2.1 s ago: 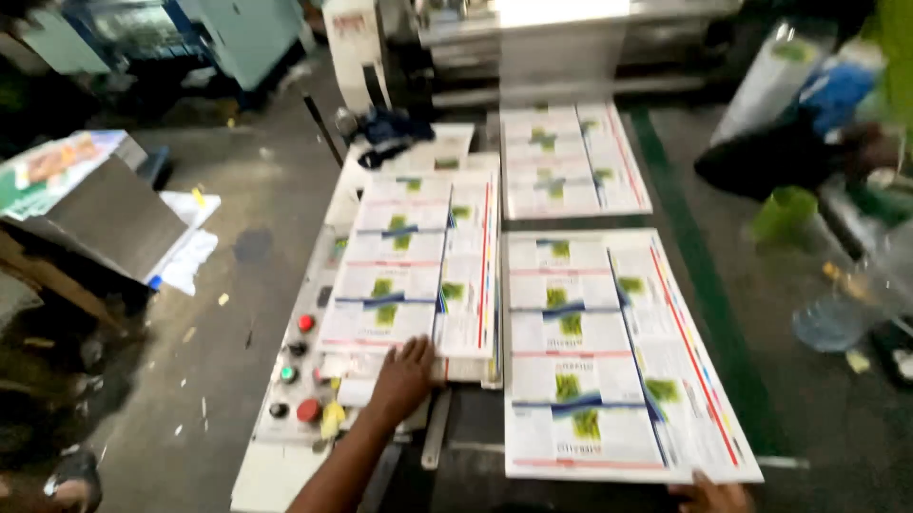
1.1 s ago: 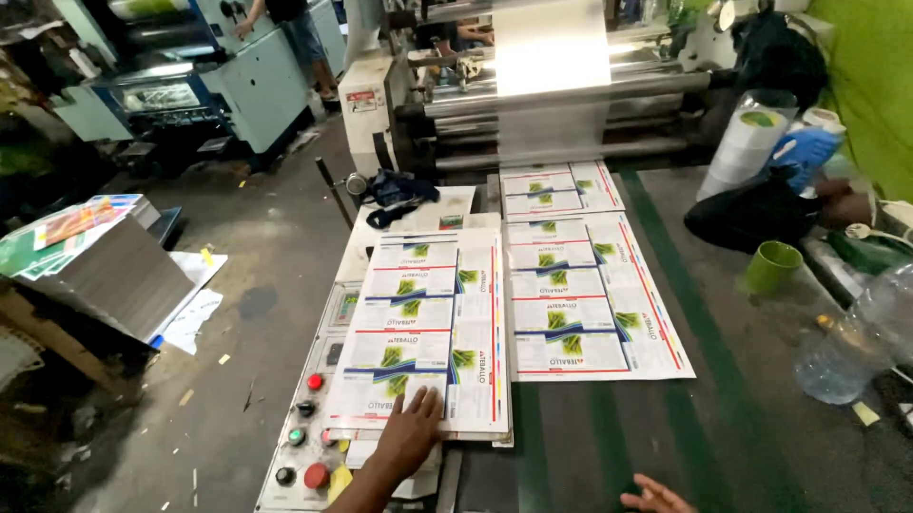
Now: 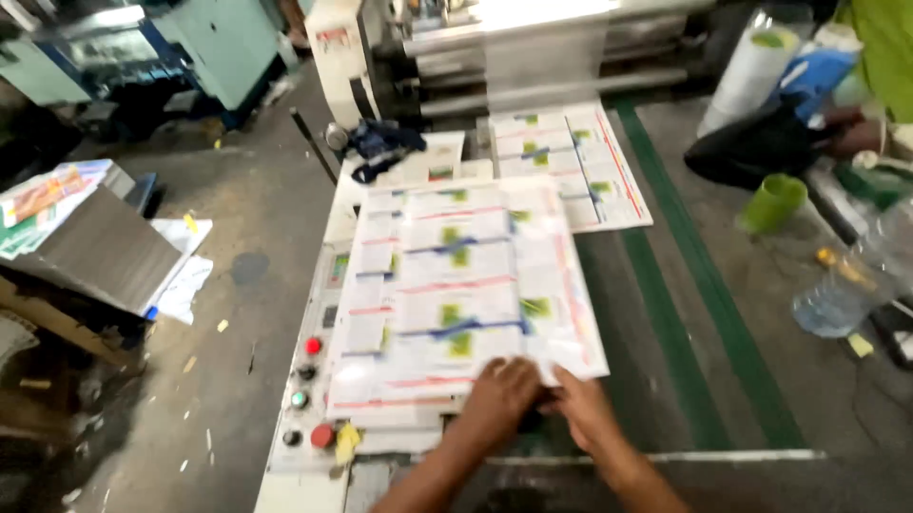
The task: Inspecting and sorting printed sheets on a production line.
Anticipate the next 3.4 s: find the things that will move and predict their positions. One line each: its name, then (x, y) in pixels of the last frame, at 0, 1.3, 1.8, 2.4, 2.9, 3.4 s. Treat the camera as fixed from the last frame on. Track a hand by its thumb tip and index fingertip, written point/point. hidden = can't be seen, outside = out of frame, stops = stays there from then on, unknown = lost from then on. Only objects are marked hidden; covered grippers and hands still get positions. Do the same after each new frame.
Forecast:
printed label sheet: (492, 285) (522, 110) stops
printed label sheet: (367, 306) (395, 280) (474, 267) (611, 321) (594, 279) (573, 213)
printed label sheet: hidden hidden (334, 271) (377, 277) (379, 286) (388, 305)
left hand: (531, 399)/(537, 374) (387, 335)/(386, 332) (522, 389)/(522, 360) (416, 378)/(425, 359) (400, 354)/(397, 349) (442, 377)/(444, 356)
right hand: (557, 370)/(547, 365) (641, 361)/(632, 353) (549, 353)/(544, 343) (713, 429)/(723, 409) (673, 362)/(677, 354) (617, 352)/(614, 344)

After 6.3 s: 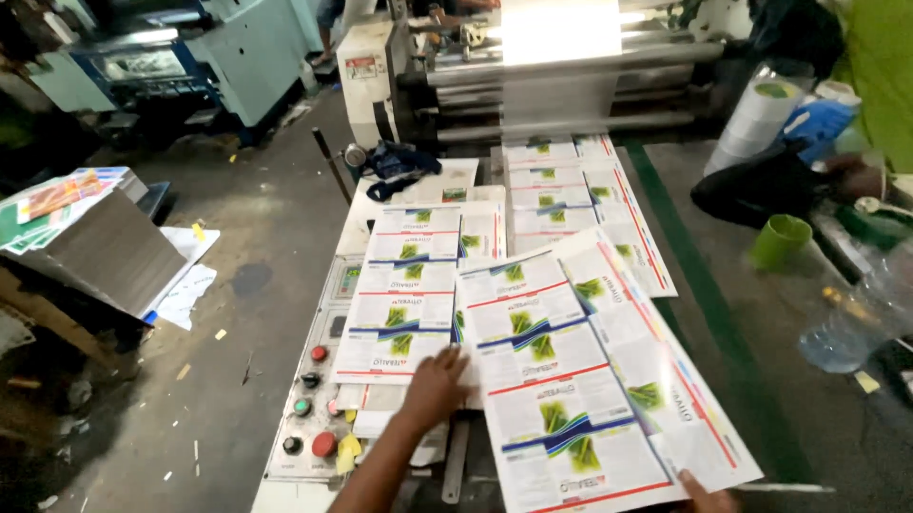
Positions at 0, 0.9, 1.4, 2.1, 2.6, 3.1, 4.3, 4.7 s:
printed label sheet: (596, 378) (639, 341) (601, 237) (601, 237) (601, 237) (601, 237) hidden hidden
printed label sheet: (417, 292) (434, 302) (485, 358) (646, 409) (639, 407) (615, 351) (583, 236) (583, 236)
printed label sheet: hidden hidden (382, 293) (382, 293) (430, 296) (424, 293) (592, 383) (649, 413)
left hand: (472, 395)/(467, 368) (436, 374)/(439, 372) (550, 455)/(557, 442) (457, 401)/(454, 384) (439, 358)/(428, 364) (413, 328)/(409, 324) (441, 399)/(442, 379) (431, 368)/(431, 369)
right hand: (698, 500)/(700, 483) (686, 451)/(683, 448) unknown

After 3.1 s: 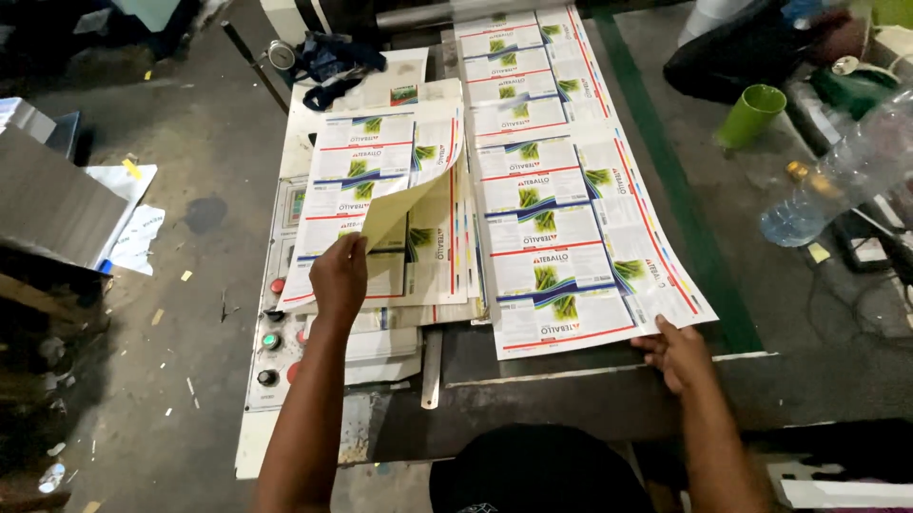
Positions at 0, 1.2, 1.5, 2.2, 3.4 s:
printed label sheet: (578, 239) (535, 115) (535, 115) (535, 115) hidden
printed label sheet: (374, 204) (558, 273) (613, 294) (598, 260) (544, 124)
printed label sheet: hidden (372, 216) (378, 214) (391, 245) hidden
left hand: (364, 243)/(360, 239) (410, 309)/(409, 290) (393, 281)/(393, 282) (395, 286)/(392, 282) (429, 353)/(411, 312)

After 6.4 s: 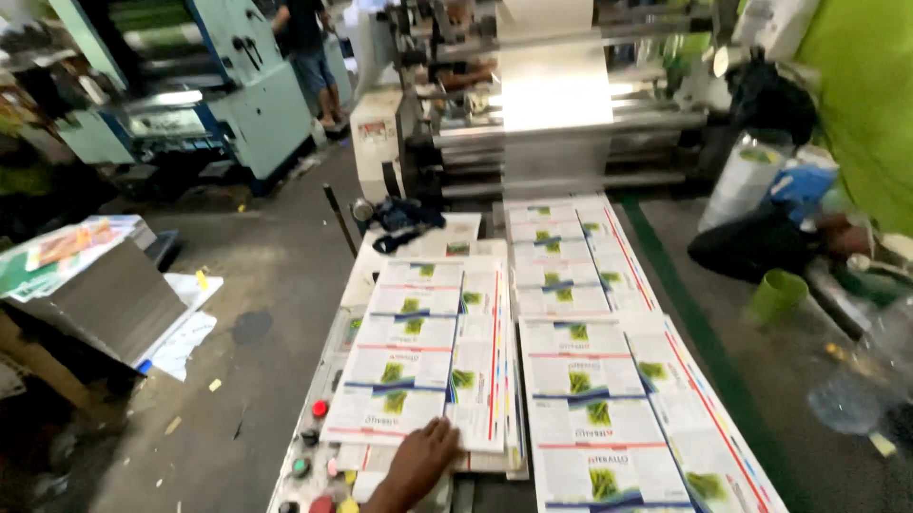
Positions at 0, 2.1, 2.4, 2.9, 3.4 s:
printed label sheet: (631, 423) (568, 254) stops
printed label sheet: (424, 349) hidden (648, 449) (619, 375) (587, 327)
left hand: (458, 454)/(454, 431) (458, 447)/(456, 421) (445, 432)/(446, 431) (458, 451)/(450, 449) (463, 421)/(463, 410)

